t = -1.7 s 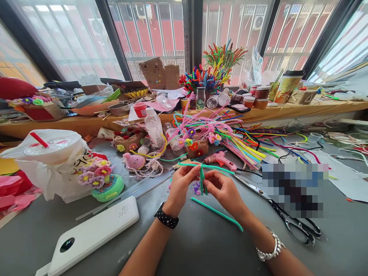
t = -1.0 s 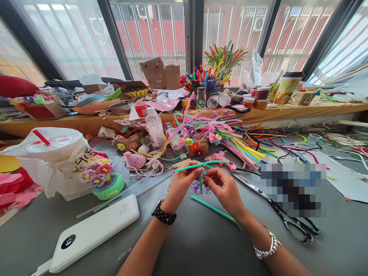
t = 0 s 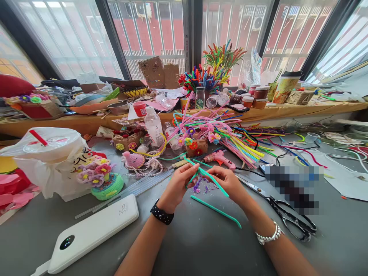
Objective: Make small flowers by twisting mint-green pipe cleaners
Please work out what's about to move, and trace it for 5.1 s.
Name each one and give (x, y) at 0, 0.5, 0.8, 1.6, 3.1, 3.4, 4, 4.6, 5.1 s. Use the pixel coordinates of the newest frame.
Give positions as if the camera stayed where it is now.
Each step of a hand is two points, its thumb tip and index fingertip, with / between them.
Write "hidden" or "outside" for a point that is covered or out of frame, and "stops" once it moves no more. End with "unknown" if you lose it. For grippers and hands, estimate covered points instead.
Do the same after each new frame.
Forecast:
mint-green pipe cleaner bunch: (201, 170) (205, 175) (209, 180) (208, 176) (208, 172) (208, 173) (206, 170) (210, 174) (209, 174)
left hand: (200, 166)/(196, 173) (207, 172)/(200, 179) (212, 178)/(204, 184) (211, 175)/(205, 182) (209, 172)/(202, 177) (209, 174)/(203, 178) (206, 170)/(201, 176) (210, 174)/(207, 176) (210, 173)/(207, 176)
right hand: (206, 176)/(203, 178) (213, 171)/(215, 175) (213, 170)/(215, 172) (210, 172)/(210, 171) (210, 168)/(206, 169) (211, 168)/(207, 171) (211, 171)/(205, 172) (211, 166)/(213, 177) (208, 170)/(209, 181)

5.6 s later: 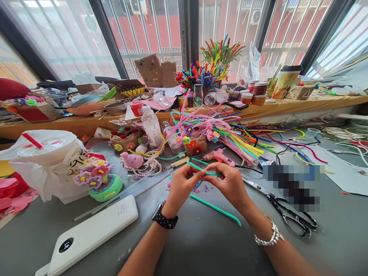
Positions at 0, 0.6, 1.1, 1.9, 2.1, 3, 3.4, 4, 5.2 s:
mint-green pipe cleaner bunch: (205, 172) (205, 169) (210, 169) (205, 182) (202, 186) (210, 185) (211, 184) (210, 174) (208, 177)
left hand: (206, 172)/(203, 176) (202, 170)/(204, 170) (206, 178)/(207, 173) (202, 183)/(205, 184) (205, 187)/(206, 187) (201, 173)/(204, 162) (209, 180)/(212, 179) (208, 178)/(209, 178) (209, 175)/(206, 180)
right hand: (203, 177)/(205, 173) (207, 173)/(207, 171) (211, 167)/(210, 170) (205, 183)/(201, 185) (201, 193)/(200, 198) (211, 190)/(225, 198) (211, 189)/(220, 198) (211, 175)/(208, 178) (209, 181)/(206, 181)

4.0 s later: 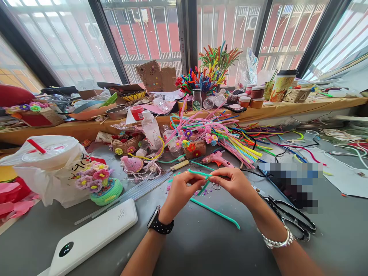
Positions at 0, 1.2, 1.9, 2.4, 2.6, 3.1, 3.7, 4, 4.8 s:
mint-green pipe cleaner bunch: (209, 177) (207, 180) (206, 178) (208, 181) (203, 177) (200, 174) (203, 182) (210, 191) (209, 185)
left hand: (206, 181)/(207, 182) (207, 178)/(205, 183) (206, 176)/(205, 180) (210, 180)/(205, 183) (203, 174)/(199, 180) (200, 173)/(197, 178) (204, 178)/(202, 185) (213, 189)/(211, 193) (212, 187)/(209, 183)
right hand: (210, 178)/(207, 181) (207, 184)/(205, 184) (208, 183)/(204, 182) (207, 184)/(206, 187) (212, 182)/(204, 174) (200, 187)/(201, 187) (205, 185)/(207, 190) (207, 180)/(212, 184) (207, 176)/(210, 174)

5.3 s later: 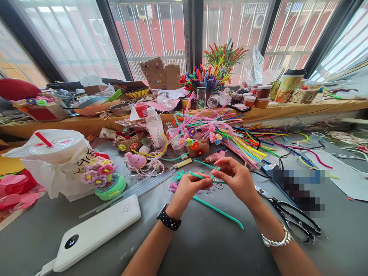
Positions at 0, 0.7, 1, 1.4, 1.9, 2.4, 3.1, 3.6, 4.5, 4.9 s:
mint-green pipe cleaner bunch: (212, 178) (206, 172) (207, 173) (206, 173) (208, 174) (210, 179) (208, 178) (214, 169) stops
left hand: (213, 180)/(213, 179) (206, 173)/(206, 169) (208, 174)/(206, 172) (207, 173)/(206, 172) (205, 175)/(209, 173) (209, 178)/(213, 176) (210, 178)/(205, 177) (210, 175)/(207, 171) (204, 174)/(206, 171) (211, 184)/(219, 182)
right hand: (213, 172)/(215, 165) (208, 173)/(206, 168) (209, 174)/(207, 168) (210, 175)/(206, 175) (221, 165)/(217, 165) (210, 181)/(208, 180) (208, 180)/(206, 180) (216, 169)/(214, 173) (216, 171)/(212, 171) (217, 170)/(214, 173)

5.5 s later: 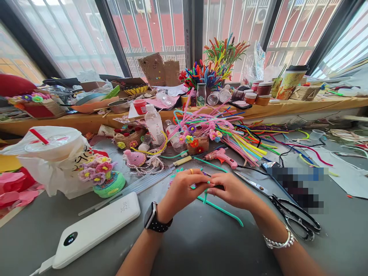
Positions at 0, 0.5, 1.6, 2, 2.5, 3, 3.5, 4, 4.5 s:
mint-green pipe cleaner bunch: (207, 186) (207, 205) (215, 165) (207, 184) (208, 206) (219, 165) (218, 164) (207, 179) (207, 208)
left hand: (210, 185)/(216, 186) (209, 182)/(206, 186) (208, 180)/(208, 185) (205, 184)/(205, 187) (204, 181)/(201, 192) (209, 177)/(206, 190) (206, 173)/(205, 188) (206, 185)/(204, 194) (205, 183)/(198, 198)
right hand: (206, 190)/(207, 197) (210, 208)/(208, 214) (219, 166)/(217, 168) (208, 185)/(206, 189) (213, 210)/(212, 215) (222, 169)/(220, 174) (221, 167)/(220, 172) (211, 179)/(208, 183) (211, 214)/(209, 218)

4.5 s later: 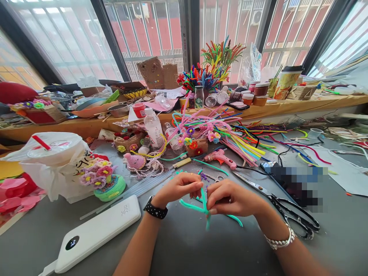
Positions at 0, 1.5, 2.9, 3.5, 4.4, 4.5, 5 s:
mint-green pipe cleaner bunch: (206, 209) (211, 174) (208, 171) (206, 168) (206, 174) (206, 177) (206, 180)
left hand: (204, 185)/(197, 199) (210, 177)/(210, 180) (210, 176)/(210, 176) (209, 176)/(210, 174) (207, 174)/(209, 170) (206, 173)/(207, 173) (206, 172)/(207, 178)
right hand: (210, 215)/(209, 219) (213, 175)/(211, 180) (212, 173)/(208, 174) (210, 174)/(206, 170) (210, 179)/(207, 176) (208, 181)/(205, 179) (206, 179)/(210, 183)

